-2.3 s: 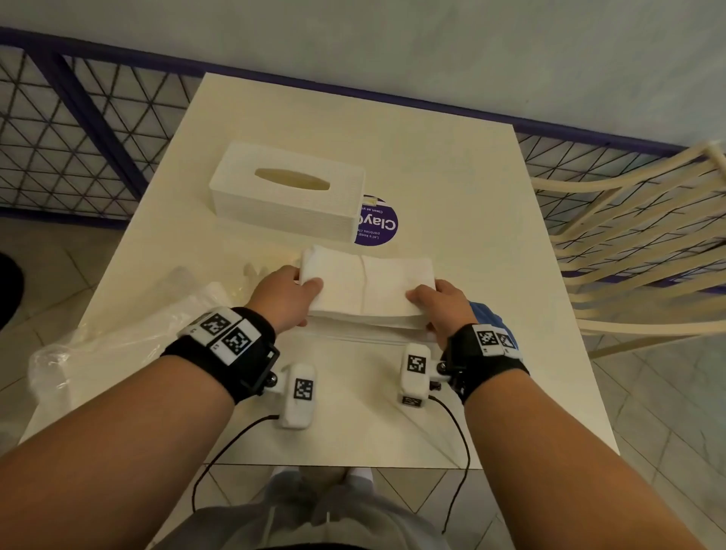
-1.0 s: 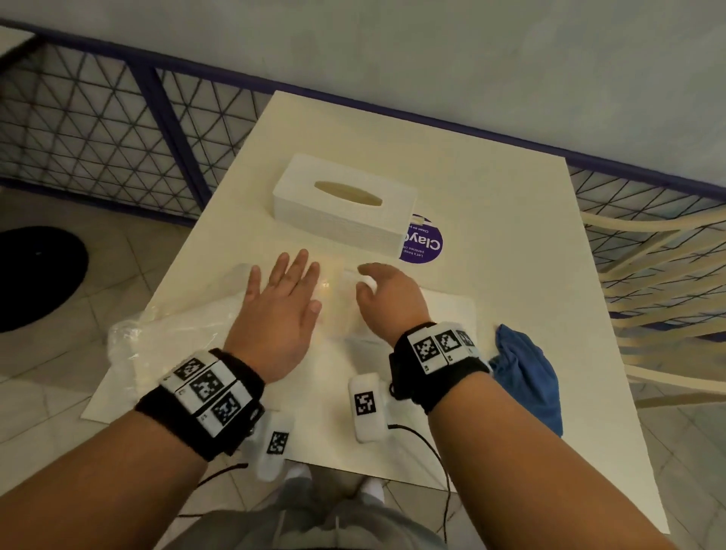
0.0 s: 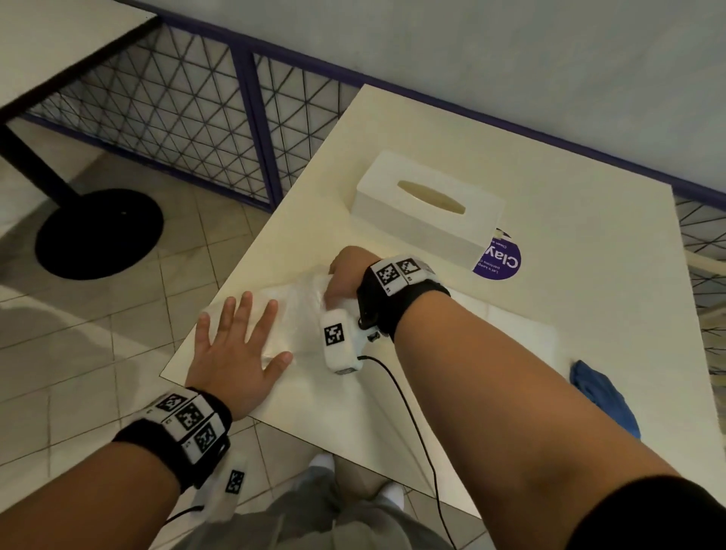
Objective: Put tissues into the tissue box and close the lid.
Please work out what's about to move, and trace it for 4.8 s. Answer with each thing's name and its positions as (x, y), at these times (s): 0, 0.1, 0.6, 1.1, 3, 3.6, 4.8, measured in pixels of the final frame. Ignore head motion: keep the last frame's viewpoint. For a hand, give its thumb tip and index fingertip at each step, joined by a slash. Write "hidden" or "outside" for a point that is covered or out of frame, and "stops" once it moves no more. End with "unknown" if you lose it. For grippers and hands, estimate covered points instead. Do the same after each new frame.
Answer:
white tissue box cover: (428, 210) (428, 210) (428, 210) (428, 210) hidden hidden (507, 323)
thinner stack of white tissues: (302, 318) (308, 299) (427, 238) (484, 365) (466, 329) (466, 329) hidden
clear plastic bag: (278, 318) (277, 314) (292, 286) (298, 281) stops
left hand: (289, 349)/(270, 297) (288, 344)/(268, 295) (310, 296)/(278, 270) (435, 357)/(426, 310) unknown
right hand: (323, 317)/(338, 294) (329, 286)/(341, 268) (475, 215)/(463, 198) (534, 381)/(551, 361) unknown

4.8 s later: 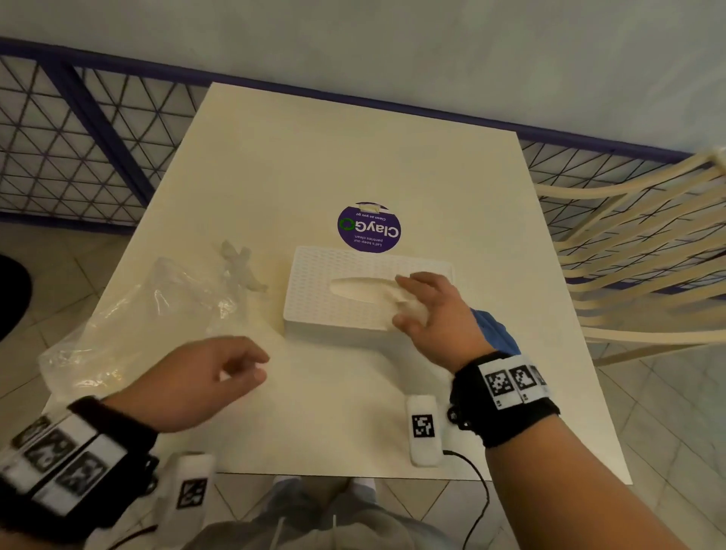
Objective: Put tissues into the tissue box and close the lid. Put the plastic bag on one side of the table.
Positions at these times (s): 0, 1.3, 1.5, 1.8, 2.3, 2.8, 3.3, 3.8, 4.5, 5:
white tissue box cover: (365, 295) (375, 274) (369, 270) (364, 269) (363, 267) (362, 268) (362, 268) (361, 268) (361, 268) (375, 249)
left hand: (268, 376)/(270, 370) (318, 260)/(303, 229) (317, 256)/(303, 226) (317, 257)/(303, 226) (318, 256)/(302, 226) (318, 257)/(302, 227) (318, 257)/(301, 227) (318, 256)/(302, 225) (323, 261)/(330, 245) (318, 279)/(329, 255)
right hand: (395, 313)/(399, 274) (442, 282)/(440, 239) (386, 260)/(395, 260) (372, 271)/(390, 264) (376, 268)/(376, 276) (359, 268)/(369, 268) (380, 270)/(381, 271) (362, 270)/(368, 271) (382, 242)/(382, 240) (411, 268)/(422, 256)

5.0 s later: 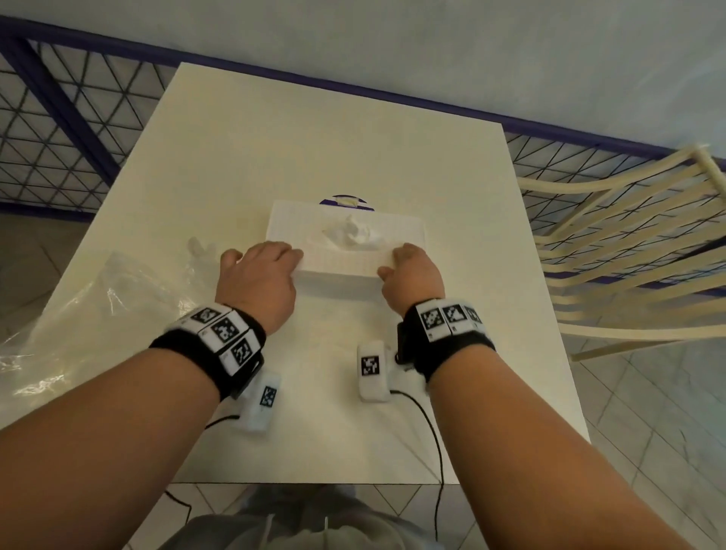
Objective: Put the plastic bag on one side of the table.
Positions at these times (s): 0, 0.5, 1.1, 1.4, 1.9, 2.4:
clear plastic bag: (100, 320) (100, 320) (110, 307) (172, 241) (371, 251) (382, 299)
left hand: (286, 277)/(299, 252) (243, 260)/(257, 222) (79, 305)/(55, 313) (138, 228)/(151, 229) (306, 252)/(327, 235) (319, 254)/(348, 265)
right hand: (385, 266)/(397, 254) (299, 270)/(301, 264) (121, 340)/(141, 360) (227, 252)/(237, 255) (411, 256)/(402, 236) (446, 262)/(427, 281)

